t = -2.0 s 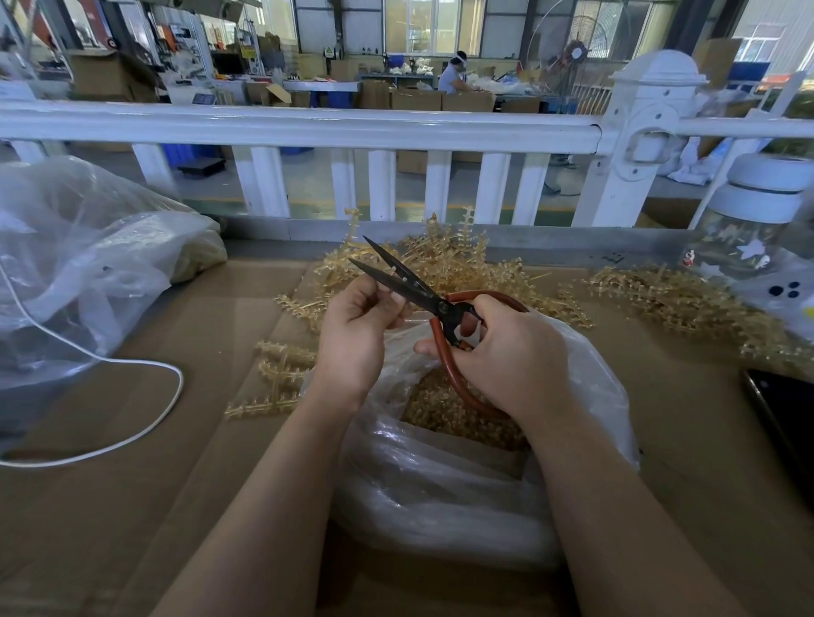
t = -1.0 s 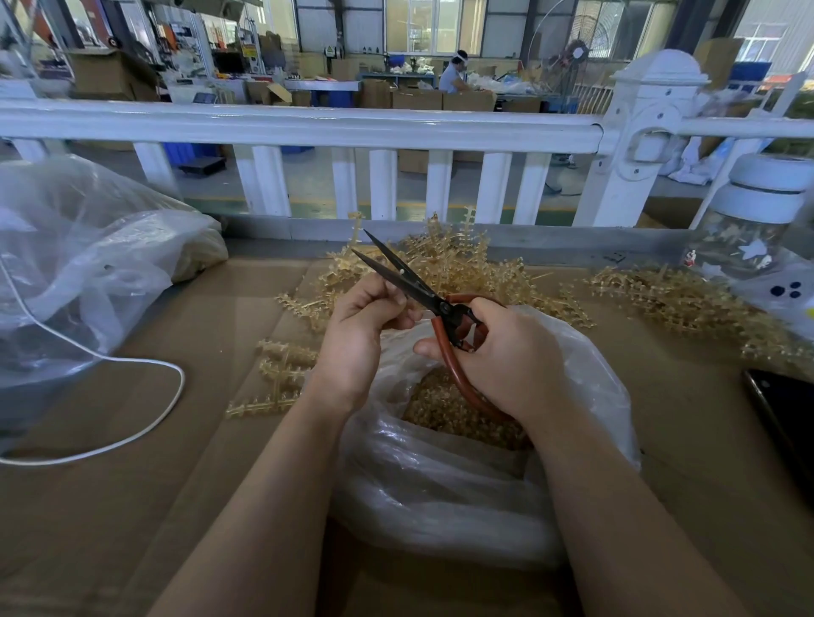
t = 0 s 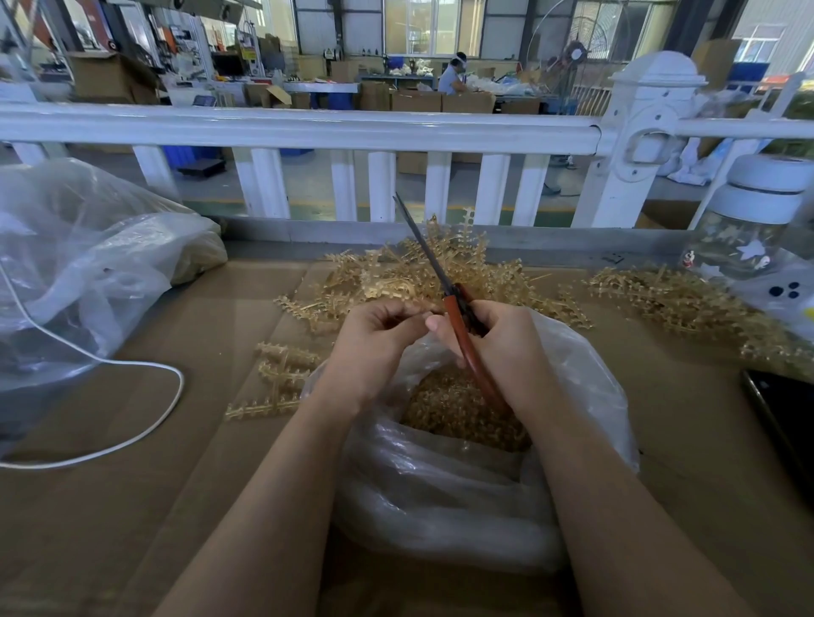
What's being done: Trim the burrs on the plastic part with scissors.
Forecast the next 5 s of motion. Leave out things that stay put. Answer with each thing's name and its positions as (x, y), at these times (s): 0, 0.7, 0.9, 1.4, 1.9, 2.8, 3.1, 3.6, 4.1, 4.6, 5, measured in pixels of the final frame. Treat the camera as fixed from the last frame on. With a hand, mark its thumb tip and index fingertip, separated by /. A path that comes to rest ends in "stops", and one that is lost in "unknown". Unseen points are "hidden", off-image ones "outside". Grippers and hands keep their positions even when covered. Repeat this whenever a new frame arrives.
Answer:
red-handled scissors: (453, 296) (455, 291) (454, 291) (445, 309) stops
golden plastic sprig: (415, 303) (414, 291) (409, 272) (391, 280) (392, 278) (392, 278) (390, 277) (399, 290) (402, 293) (402, 288) (395, 286)
left hand: (429, 319)/(439, 323) (411, 299)/(414, 304) (405, 297)/(408, 301) (393, 296)/(390, 301) (386, 295)/(392, 294) (395, 298)/(393, 288) (390, 287)/(392, 298) (399, 299)/(404, 299) stops
right hand: (422, 318)/(438, 333) (431, 322)/(438, 331) (425, 319)/(445, 325) (413, 338)/(452, 322) (414, 337)/(455, 330) (419, 335)/(456, 326) (413, 336)/(452, 323) (418, 334)/(458, 326) (419, 329)/(460, 325) stops

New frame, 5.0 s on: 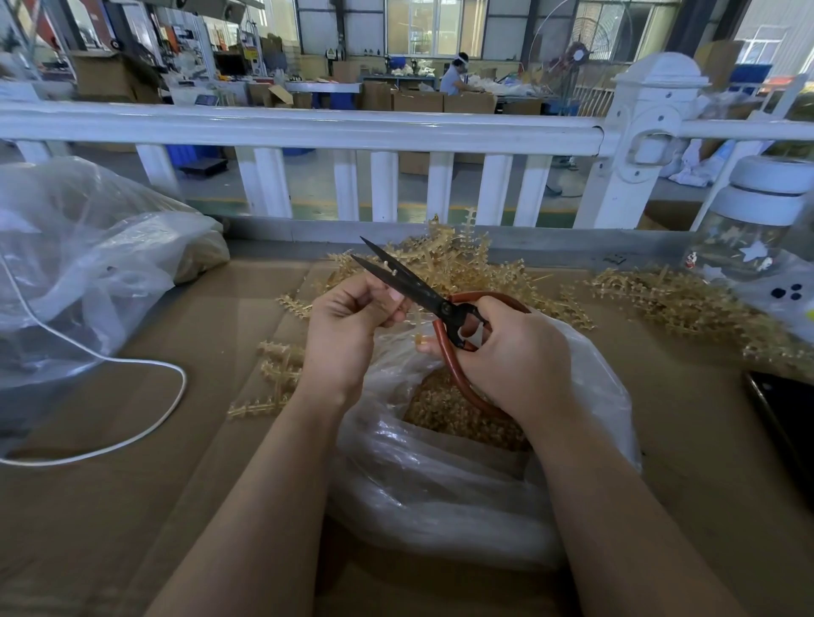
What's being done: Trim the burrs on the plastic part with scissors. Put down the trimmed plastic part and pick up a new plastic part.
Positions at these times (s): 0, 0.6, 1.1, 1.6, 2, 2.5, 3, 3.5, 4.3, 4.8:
red-handled scissors: (445, 309) (445, 310) (445, 313) (444, 310) (444, 310) (464, 292) (504, 271) (502, 271) (505, 272) (513, 268)
golden plastic sprig: (398, 285) (399, 284) (396, 285) (401, 291) (400, 291) (392, 279) (417, 296) (425, 304) (425, 298) (427, 293)
left hand: (395, 299)/(405, 297) (397, 300)/(407, 300) (391, 293)/(404, 286) (399, 296)/(411, 289) (399, 295)/(412, 286) (370, 288)/(377, 281) (382, 298)/(391, 290) (392, 288)/(392, 300) (430, 313)/(384, 294) (399, 284)/(426, 284)
right hand: (427, 329)/(460, 329) (420, 331)/(458, 329) (421, 334)/(459, 336) (416, 341)/(451, 337) (419, 342)/(447, 331) (431, 314)/(455, 329) (477, 280)/(466, 314) (466, 296)/(461, 314) (474, 309)/(456, 311) (478, 305)/(462, 304)

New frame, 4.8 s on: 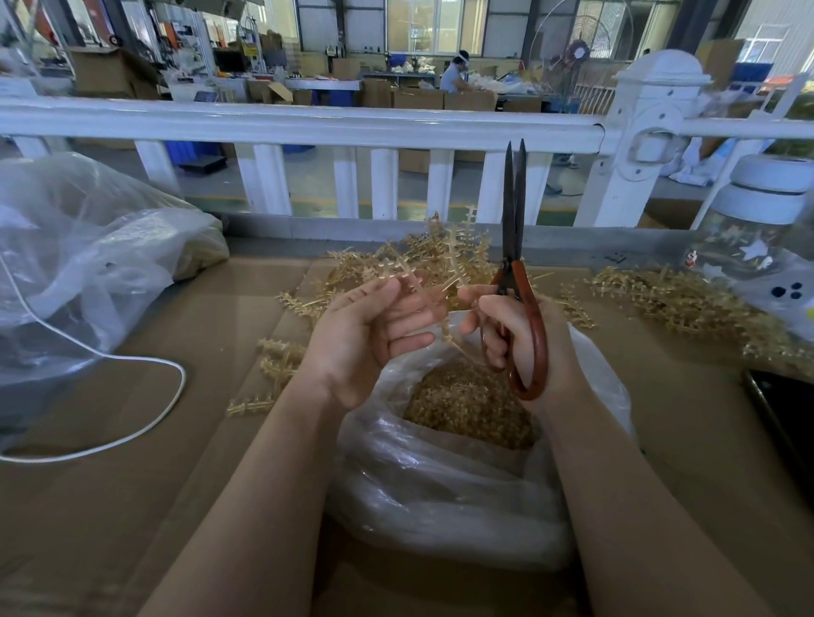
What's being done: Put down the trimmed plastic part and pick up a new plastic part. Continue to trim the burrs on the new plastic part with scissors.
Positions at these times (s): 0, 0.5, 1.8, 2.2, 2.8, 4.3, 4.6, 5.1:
red-handled scissors: (513, 266) (508, 265) (487, 273) (484, 276) (481, 277) (494, 269) (541, 258) (489, 273)
golden plastic sprig: (426, 290) (424, 293) hidden (154, 362) stops
golden plastic sprig: (276, 374) (276, 374) (276, 374) hidden hidden (401, 270) (433, 281) (438, 299)
right hand: (477, 302)/(461, 301) (472, 300)/(461, 299) (462, 295)/(469, 315) (459, 297)/(466, 313) (456, 299)/(462, 314) (460, 305)/(459, 309) (492, 282)/(486, 290) (451, 304)/(452, 307)

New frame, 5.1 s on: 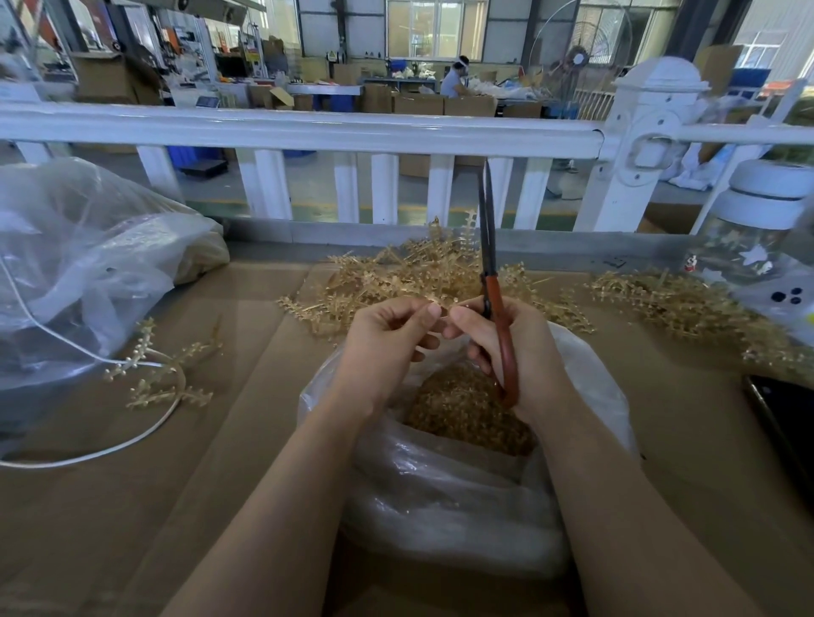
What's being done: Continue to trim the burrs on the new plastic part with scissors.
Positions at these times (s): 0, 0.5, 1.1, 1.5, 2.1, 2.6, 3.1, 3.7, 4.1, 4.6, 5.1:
red-handled scissors: (490, 279) (481, 282) (474, 288) (451, 309) (448, 311) (449, 310) (449, 308) (470, 284) (471, 285) (463, 290) (450, 311)
golden plastic sprig: (439, 305) (436, 318) (411, 277) (390, 264) (387, 264) (386, 263) (387, 262) (438, 305) (439, 309) (411, 280) (398, 280)
left hand: (434, 306)/(449, 321) (433, 309)/(439, 314) (419, 299)/(419, 290) (401, 292)/(406, 293) (400, 289)/(403, 282) (400, 292)/(404, 289) (403, 293)/(402, 287) (444, 322)/(446, 315) (444, 325)/(443, 318) (410, 298)/(416, 305) (395, 292)/(412, 289)
right hand: (452, 309)/(453, 312) (448, 320)/(449, 320) (438, 313)/(460, 310) (418, 339)/(459, 321) (416, 342)/(458, 332) (419, 340)/(460, 333) (418, 342)/(458, 332) (440, 312)/(442, 321) (444, 318)/(443, 326) (434, 315)/(455, 318) (416, 340)/(458, 326)

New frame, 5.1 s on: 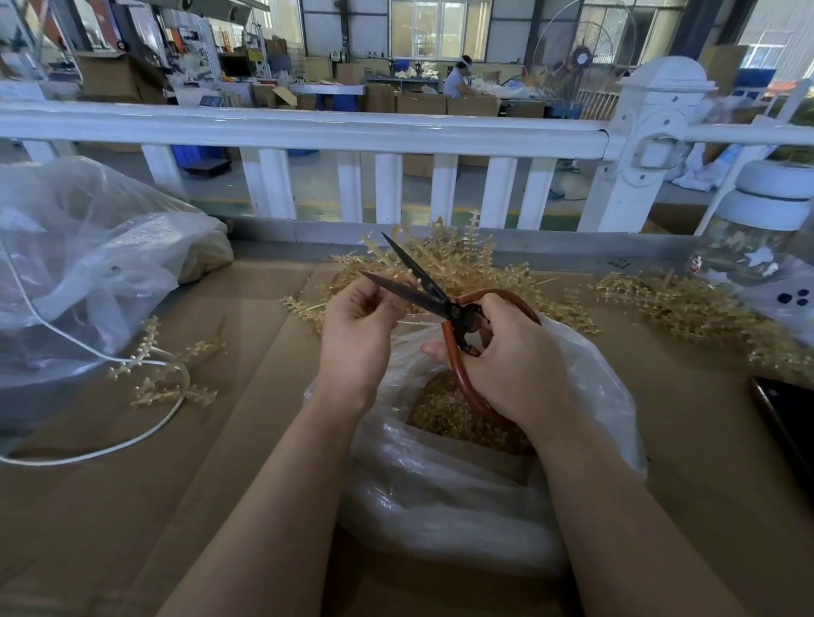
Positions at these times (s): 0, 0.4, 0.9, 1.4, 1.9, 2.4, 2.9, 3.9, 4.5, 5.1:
red-handled scissors: (455, 312) (455, 311) (452, 309) (468, 294) (461, 304) (452, 315) (452, 316) (453, 314) stops
golden plastic sprig: (404, 280) (404, 278) (403, 287) (440, 303) (418, 287) (404, 282) (402, 279) (399, 279) (394, 277) (399, 283)
left hand: (401, 292)/(419, 289) (403, 289)/(409, 297) (400, 291)/(405, 302) (442, 311)/(440, 316) (415, 297)/(417, 302) (403, 311)/(408, 302) (408, 301)/(413, 299) (392, 284)/(408, 288) (394, 281)/(400, 291) (399, 292)/(410, 297)
right hand: (422, 340)/(463, 327) (424, 339)/(469, 335) (420, 337)/(457, 338) (445, 321)/(447, 322) (427, 331)/(456, 324) (420, 342)/(463, 327) (422, 341)/(462, 339) (423, 342)/(463, 339) (421, 341)/(453, 328) (430, 337)/(467, 327)

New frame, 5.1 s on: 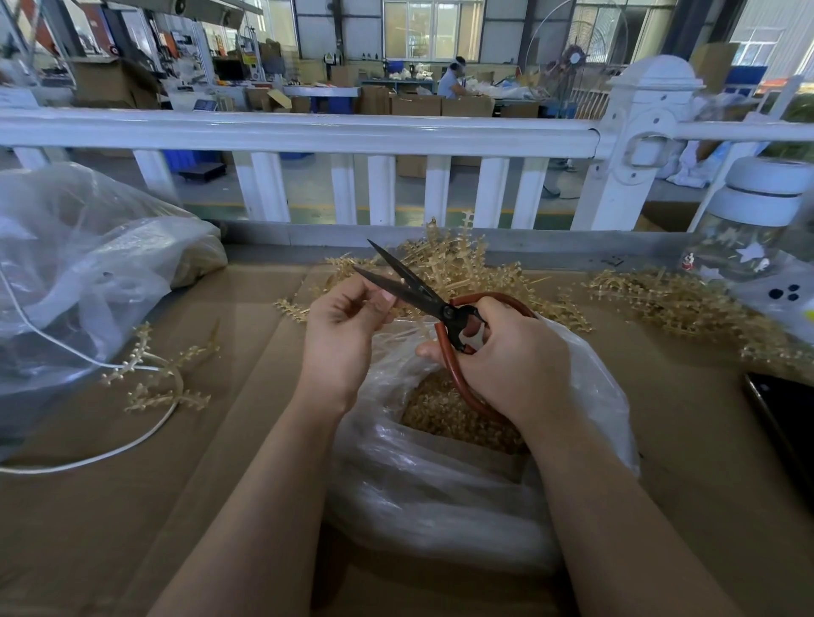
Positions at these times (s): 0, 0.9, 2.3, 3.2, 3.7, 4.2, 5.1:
red-handled scissors: (448, 313) (445, 317) (476, 285) (506, 271) (479, 278) (452, 292) (440, 318)
golden plastic sprig: (388, 285) (388, 282) (384, 300) (427, 310) (412, 301) (366, 279) (357, 277)
left hand: (389, 294)/(399, 299) (379, 294)/(393, 300) (357, 284)/(373, 288) (442, 327)/(435, 320) (435, 320)/(439, 321) (390, 292)/(392, 294) (384, 303)/(376, 297)
right hand: (419, 339)/(458, 328) (416, 342)/(455, 335) (439, 303)/(461, 321) (462, 298)/(474, 315) (440, 314)/(442, 311) (419, 322)/(439, 322) (414, 348)/(447, 333)

